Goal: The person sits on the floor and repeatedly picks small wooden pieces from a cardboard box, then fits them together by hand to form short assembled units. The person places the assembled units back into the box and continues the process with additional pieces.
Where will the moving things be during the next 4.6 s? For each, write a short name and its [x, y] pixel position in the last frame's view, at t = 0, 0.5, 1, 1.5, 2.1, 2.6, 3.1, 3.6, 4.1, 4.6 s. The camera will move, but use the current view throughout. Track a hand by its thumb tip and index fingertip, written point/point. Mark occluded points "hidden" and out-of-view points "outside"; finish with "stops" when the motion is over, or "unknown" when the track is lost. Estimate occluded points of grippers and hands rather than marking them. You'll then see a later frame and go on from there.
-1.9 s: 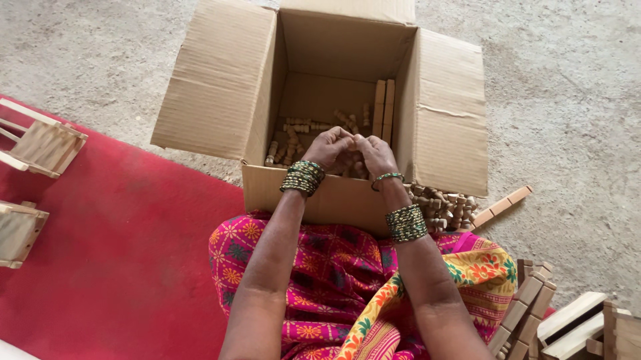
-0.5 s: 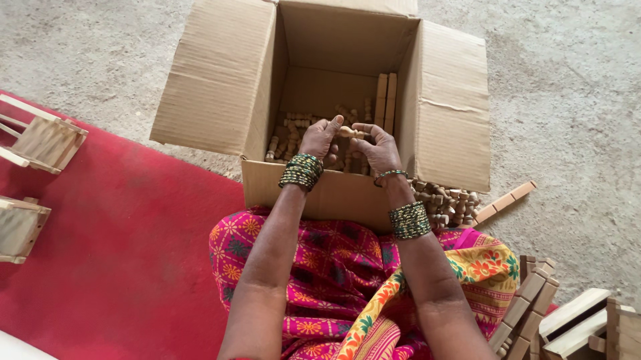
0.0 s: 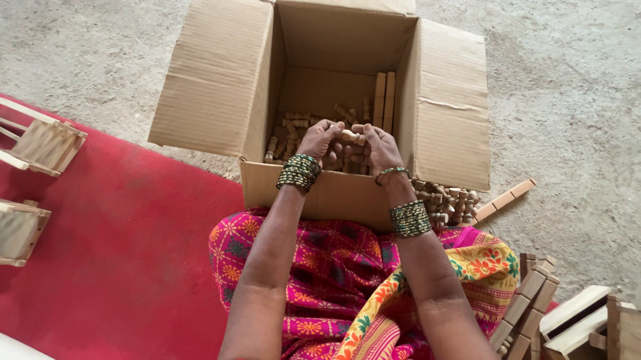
left hand: [341, 121]/[341, 129] [347, 124]/[351, 121] [353, 138]/[338, 116] [355, 138]/[355, 138] [354, 131]/[352, 135] [336, 122]/[339, 133] [343, 125]/[337, 139] [346, 127]/[340, 137] [352, 134]/[349, 134] [350, 132]/[346, 121]
right hand: [367, 124]/[353, 128] [345, 137]/[340, 140] [355, 143]/[347, 117] [362, 129]/[365, 124] [358, 128]/[355, 142] [345, 136]/[344, 131] [345, 141]/[345, 133] [351, 135]/[348, 136] [358, 125]/[353, 135] [362, 124]/[356, 139]

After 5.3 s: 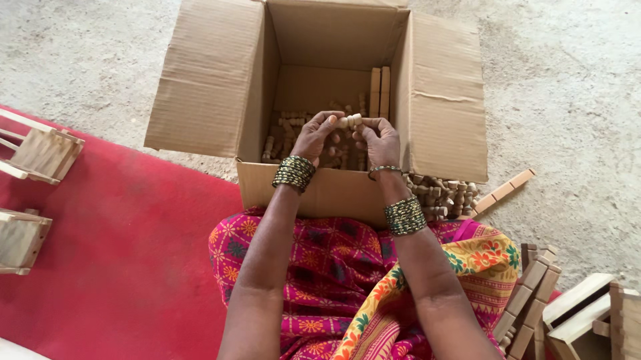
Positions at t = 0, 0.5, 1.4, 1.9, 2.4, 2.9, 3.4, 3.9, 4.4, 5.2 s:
small turned wooden spindle: [350, 122] [347, 123] [342, 130] [342, 130] [368, 156] [438, 209] hidden hidden hidden hidden
left hand: [334, 116]/[342, 117] [330, 115]/[342, 111] [329, 113]/[335, 118] [343, 125]/[343, 122] [357, 162]/[368, 145] [427, 223]/[441, 211] [406, 204]/[415, 205] [330, 163]/[324, 160] [326, 170]/[321, 168] [325, 173]/[321, 172]
right hand: [361, 123]/[361, 122] [363, 118]/[360, 115] [352, 130]/[349, 123] [343, 136]/[341, 128] [376, 162]/[373, 151] [448, 199]/[446, 194] [448, 193]/[444, 187] [340, 143]/[338, 140] [341, 180]/[339, 173] [336, 178]/[336, 176]

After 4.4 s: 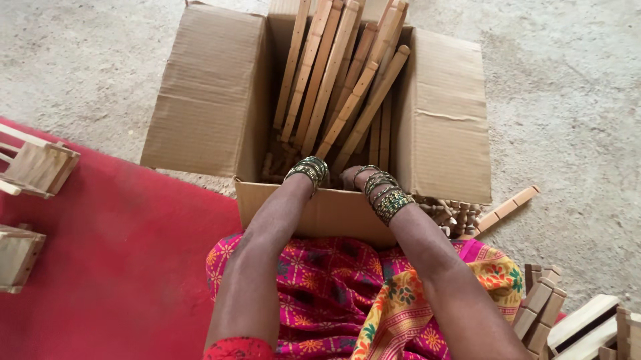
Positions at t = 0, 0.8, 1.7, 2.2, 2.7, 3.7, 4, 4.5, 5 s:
small turned wooden spindle: hidden hidden hidden hidden [331, 152] [342, 158] stops
left hand: [327, 182]/[321, 179] [325, 185]/[321, 183] [325, 185]/[322, 185] [337, 170]/[334, 170] [331, 144]/[322, 142] [341, 154]/[345, 141] [349, 159]/[348, 145] [344, 167]/[337, 155] [350, 179]/[342, 126]
right hand: [341, 192]/[339, 184] [336, 190]/[336, 187] [337, 195]/[335, 185] [337, 177]/[338, 173] [342, 169]/[337, 154] [349, 154]/[344, 151] [359, 148]/[347, 150] [345, 154]/[339, 153] [342, 161]/[349, 138]

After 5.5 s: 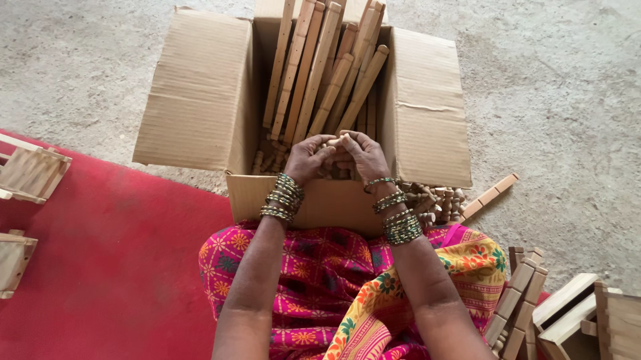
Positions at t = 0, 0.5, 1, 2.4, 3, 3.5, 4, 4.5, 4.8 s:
left hand: [332, 149]/[336, 140] [329, 151]/[329, 129] [337, 170]/[330, 132] [326, 152]/[327, 143] [324, 140]/[322, 149] [328, 145]/[328, 145] [328, 146]/[329, 143] [328, 144]/[329, 138] [323, 138]/[324, 140]
right hand: [345, 138]/[340, 134] [337, 150]/[331, 144] [330, 154]/[334, 144] [335, 152]/[338, 143] [336, 153]/[332, 148] [338, 141]/[334, 150] [340, 140]/[338, 150] [344, 137]/[338, 148] [356, 132]/[345, 133]

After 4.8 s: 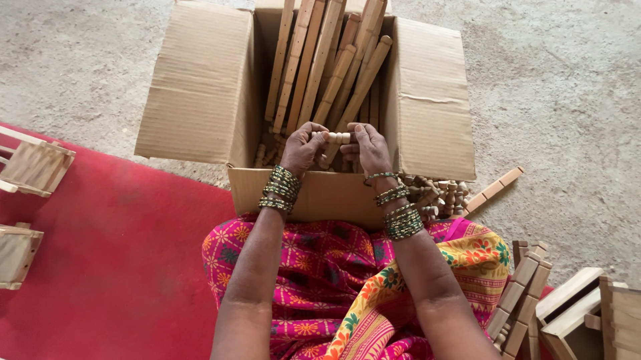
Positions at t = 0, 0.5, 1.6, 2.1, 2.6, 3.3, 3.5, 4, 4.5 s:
small turned wooden spindle: [335, 138] [336, 135] [334, 130] [324, 131] [338, 138] [342, 134] [335, 141] [383, 198] hidden
left hand: [326, 131]/[327, 133] [328, 133]/[333, 125] [319, 123]/[324, 119] [311, 125]/[315, 119] [336, 162]/[341, 114] [332, 138]/[333, 129] [326, 135]/[327, 127] [346, 184]/[338, 165] [340, 177]/[336, 170]
right hand: [359, 125]/[348, 126] [347, 131]/[340, 131] [349, 130]/[344, 129] [339, 144]/[339, 137] [338, 140]/[342, 115] [343, 140]/[346, 130] [332, 144]/[341, 141] [395, 205]/[395, 200] [412, 214]/[409, 209]

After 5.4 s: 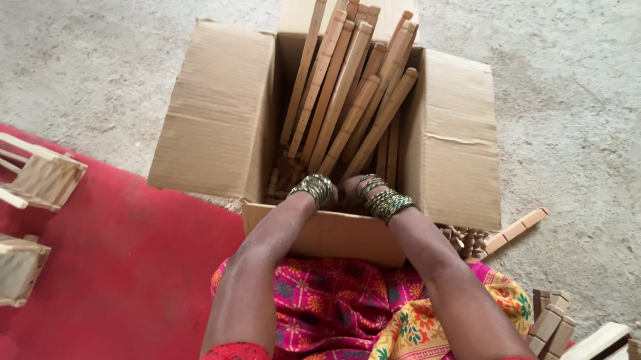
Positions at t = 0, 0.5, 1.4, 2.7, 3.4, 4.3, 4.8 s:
small turned wooden spindle: hidden hidden hidden [359, 179] [360, 174] [353, 174] [345, 178]
left hand: [337, 201]/[331, 197] [335, 209]/[333, 208] [332, 211]/[332, 214] [349, 182]/[353, 174] [348, 163]/[350, 167] [341, 171]/[348, 167] [340, 180]/[338, 167]
right hand: [343, 204]/[346, 199] [337, 210]/[335, 202] [339, 213]/[334, 199] [357, 178]/[357, 173] [356, 177]/[357, 172] [365, 176]/[359, 166] [360, 179]/[356, 172]

